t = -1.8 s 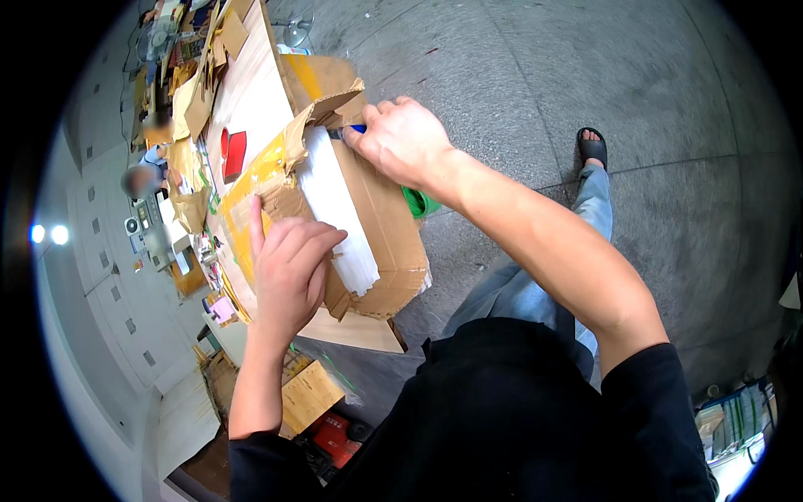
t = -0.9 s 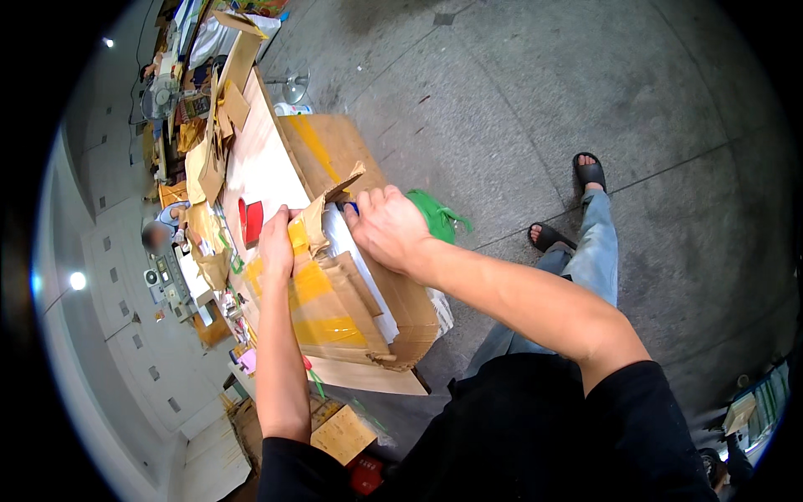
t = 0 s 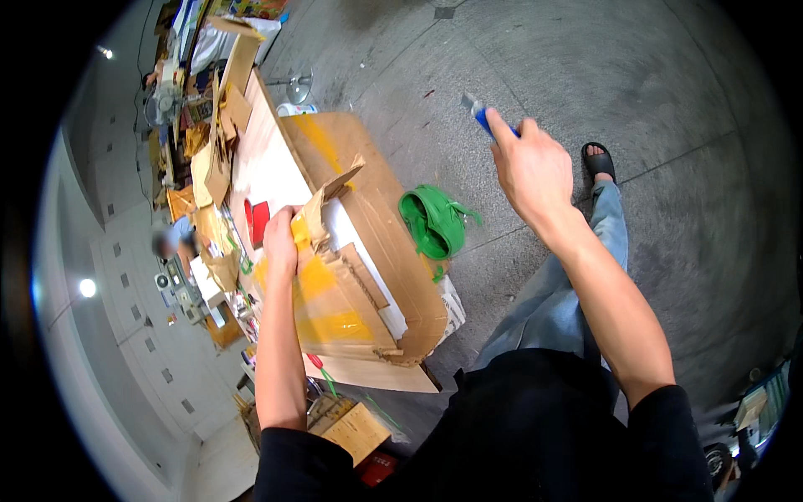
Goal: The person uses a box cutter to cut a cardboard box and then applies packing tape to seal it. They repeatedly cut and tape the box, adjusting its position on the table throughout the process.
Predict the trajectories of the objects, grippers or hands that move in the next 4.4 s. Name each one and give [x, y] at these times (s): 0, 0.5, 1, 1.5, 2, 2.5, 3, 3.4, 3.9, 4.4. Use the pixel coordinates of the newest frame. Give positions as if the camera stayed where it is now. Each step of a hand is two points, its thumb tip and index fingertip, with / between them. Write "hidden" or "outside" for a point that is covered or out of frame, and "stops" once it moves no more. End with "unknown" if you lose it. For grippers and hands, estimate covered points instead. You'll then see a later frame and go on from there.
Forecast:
yellow-taped cardboard box: [341, 286] [332, 295] [328, 302] [335, 304] [342, 303] [323, 273] [327, 277] [318, 278] [298, 293] [351, 273]
blue box cutter: [486, 119] [342, 255] [320, 254] [318, 258] [345, 241] [371, 224] [474, 85] [495, 47] [352, 94] [275, 129]
left hand: [282, 207]/[301, 209] [258, 211]/[282, 214] [254, 218]/[283, 228] [254, 221]/[282, 233] [261, 221]/[291, 233] [279, 226]/[308, 233] [293, 218]/[317, 228] [305, 194]/[324, 209] [275, 207]/[294, 210] [411, 333]/[424, 310]
right hand: [503, 145]/[495, 116] [371, 248]/[366, 245] [346, 231]/[337, 237] [336, 226]/[333, 241] [328, 205]/[330, 223] [339, 211]/[341, 226] [473, 75]/[441, 94] [484, 30]/[481, 41] [344, 101]/[343, 98] [291, 139]/[273, 144]

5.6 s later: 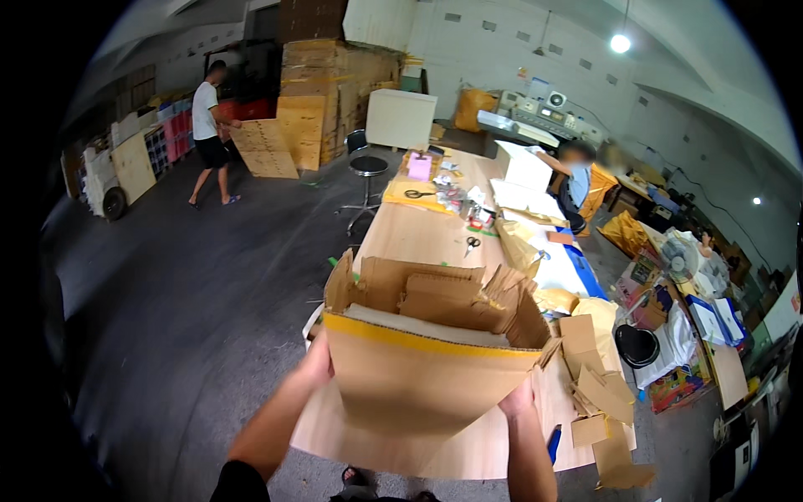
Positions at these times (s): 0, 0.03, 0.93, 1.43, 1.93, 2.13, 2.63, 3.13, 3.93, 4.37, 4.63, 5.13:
yellow-taped cardboard box: [427, 358] [432, 354] [415, 431] [420, 425] [416, 428] [409, 435] [422, 423] [417, 435] [420, 431] [408, 421] [408, 405] [411, 415]
left hand: [325, 318]/[345, 321] [333, 319]/[352, 320] [335, 419]/[337, 384] [364, 425]/[335, 375] [359, 426]/[319, 406] [359, 452]/[342, 445] [381, 455]/[389, 435] [385, 467]/[391, 440] [317, 471]/[343, 466] [352, 476]/[338, 459] [346, 456]/[328, 431] [359, 431]/[333, 383]
right hand: [515, 355]/[493, 348] [519, 354]/[496, 346] [499, 428]/[490, 394] [477, 430]/[484, 399] [487, 444]/[471, 428] [476, 449]/[449, 434] [466, 440]/[457, 428] [478, 450]/[460, 434] [515, 461]/[491, 448] [480, 462]/[495, 434] [479, 440]/[504, 394] [476, 431]/[488, 378]

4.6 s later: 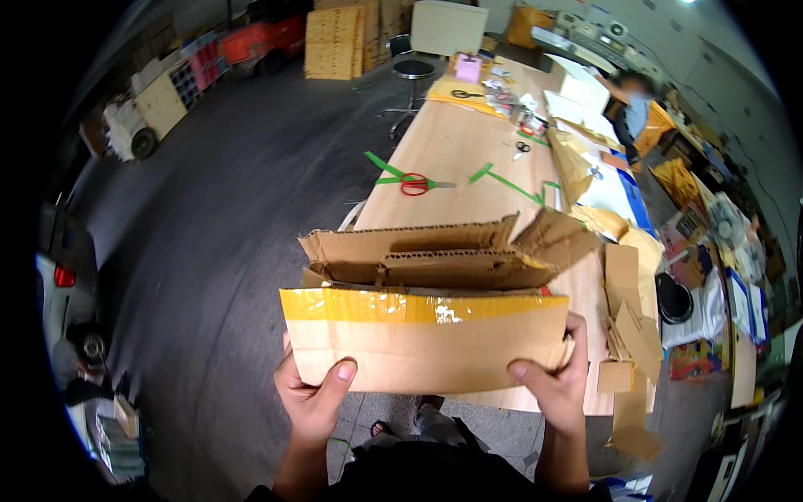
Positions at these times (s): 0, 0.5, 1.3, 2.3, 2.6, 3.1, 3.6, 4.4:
yellow-taped cardboard box: [429, 314] [431, 327] [436, 329] [431, 335] [434, 327] [431, 326] [429, 329] [443, 328]
left hand: [348, 373]/[331, 341] [362, 343]/[340, 280] [440, 426]/[454, 360] [471, 413]/[461, 358] [385, 374]/[364, 337] [354, 329]/[372, 293] [371, 320]/[402, 288] [297, 301]/[384, 283]
right hand: [509, 369]/[547, 314] [508, 358]/[530, 290] [513, 339]/[525, 303] [497, 329]/[519, 361] [479, 348]/[505, 372] [463, 399]/[476, 359] [464, 391]/[458, 334] [568, 377]/[553, 356]

